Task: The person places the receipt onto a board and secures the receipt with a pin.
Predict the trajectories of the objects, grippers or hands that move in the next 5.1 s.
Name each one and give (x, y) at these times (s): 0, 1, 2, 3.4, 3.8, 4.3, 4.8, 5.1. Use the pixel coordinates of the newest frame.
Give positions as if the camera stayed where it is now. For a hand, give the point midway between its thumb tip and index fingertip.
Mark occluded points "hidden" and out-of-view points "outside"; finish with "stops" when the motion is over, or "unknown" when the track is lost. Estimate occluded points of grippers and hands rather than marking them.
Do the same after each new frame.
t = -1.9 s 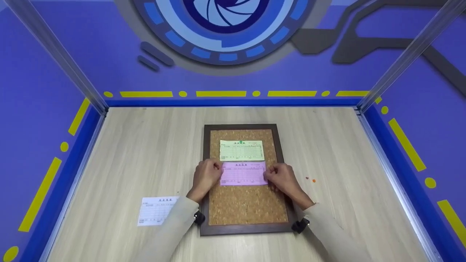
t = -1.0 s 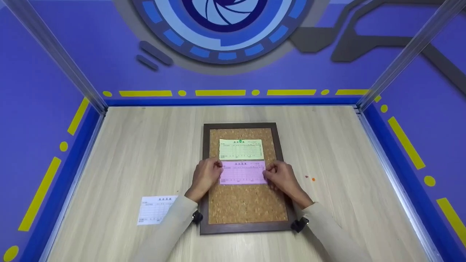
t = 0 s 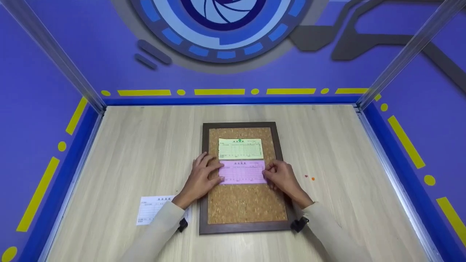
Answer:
right hand: (267, 175) (268, 175) (267, 175) (297, 169) (306, 171) (310, 176) (313, 181) (314, 182)

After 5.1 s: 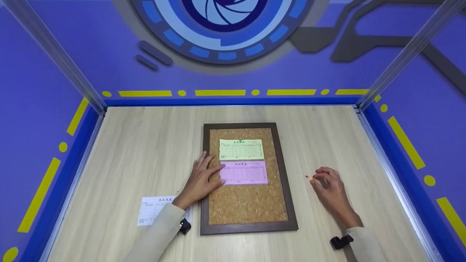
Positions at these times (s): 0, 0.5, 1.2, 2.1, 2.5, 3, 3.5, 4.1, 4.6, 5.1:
orange push pin: (314, 179) (313, 180) (310, 177) (295, 163) (285, 160) (275, 159) (268, 159) (259, 160) (251, 161) (245, 160)
right hand: (315, 183) (315, 184) (314, 180) (297, 168) (287, 165) (277, 163) (271, 164) (263, 164) (254, 164) (249, 164)

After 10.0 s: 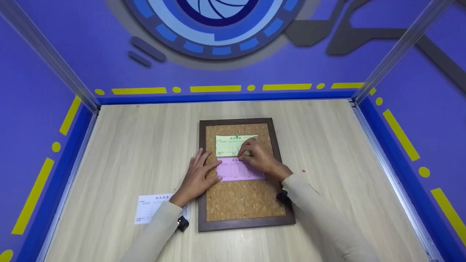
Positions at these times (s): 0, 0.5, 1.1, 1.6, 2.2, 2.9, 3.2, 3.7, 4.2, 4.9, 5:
left hand: (224, 172) (224, 172) (224, 172) (224, 172) (225, 172) (224, 172) (224, 172) (224, 172) (224, 172) (218, 172) (214, 172)
right hand: (241, 160) (243, 162) (242, 161) (242, 158) (260, 145) (276, 145) (279, 145) (280, 146) stops

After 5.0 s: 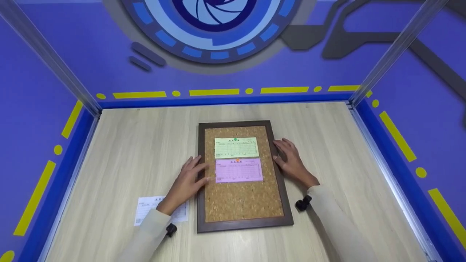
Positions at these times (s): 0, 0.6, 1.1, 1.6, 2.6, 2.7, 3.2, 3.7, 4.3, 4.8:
left hand: (213, 173) (200, 179) (194, 182) (190, 184) (172, 187) (170, 187) (160, 193) (154, 198) (147, 202) (145, 202)

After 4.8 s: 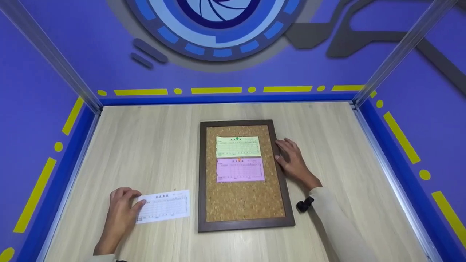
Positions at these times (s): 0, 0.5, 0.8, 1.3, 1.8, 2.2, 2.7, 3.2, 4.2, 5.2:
white receipt: (163, 207) (164, 205) (163, 205) (161, 203) (162, 200) (163, 197) (165, 194) (170, 191) (180, 188) (185, 188)
left hand: (146, 200) (145, 202) (145, 202) (142, 197) (144, 195) (144, 192) (145, 189) (150, 186) (161, 183) (166, 184)
right hand: (278, 151) (278, 151) (278, 150) (278, 151) (278, 150) (278, 151) (279, 151) (281, 151) (251, 172) (228, 186)

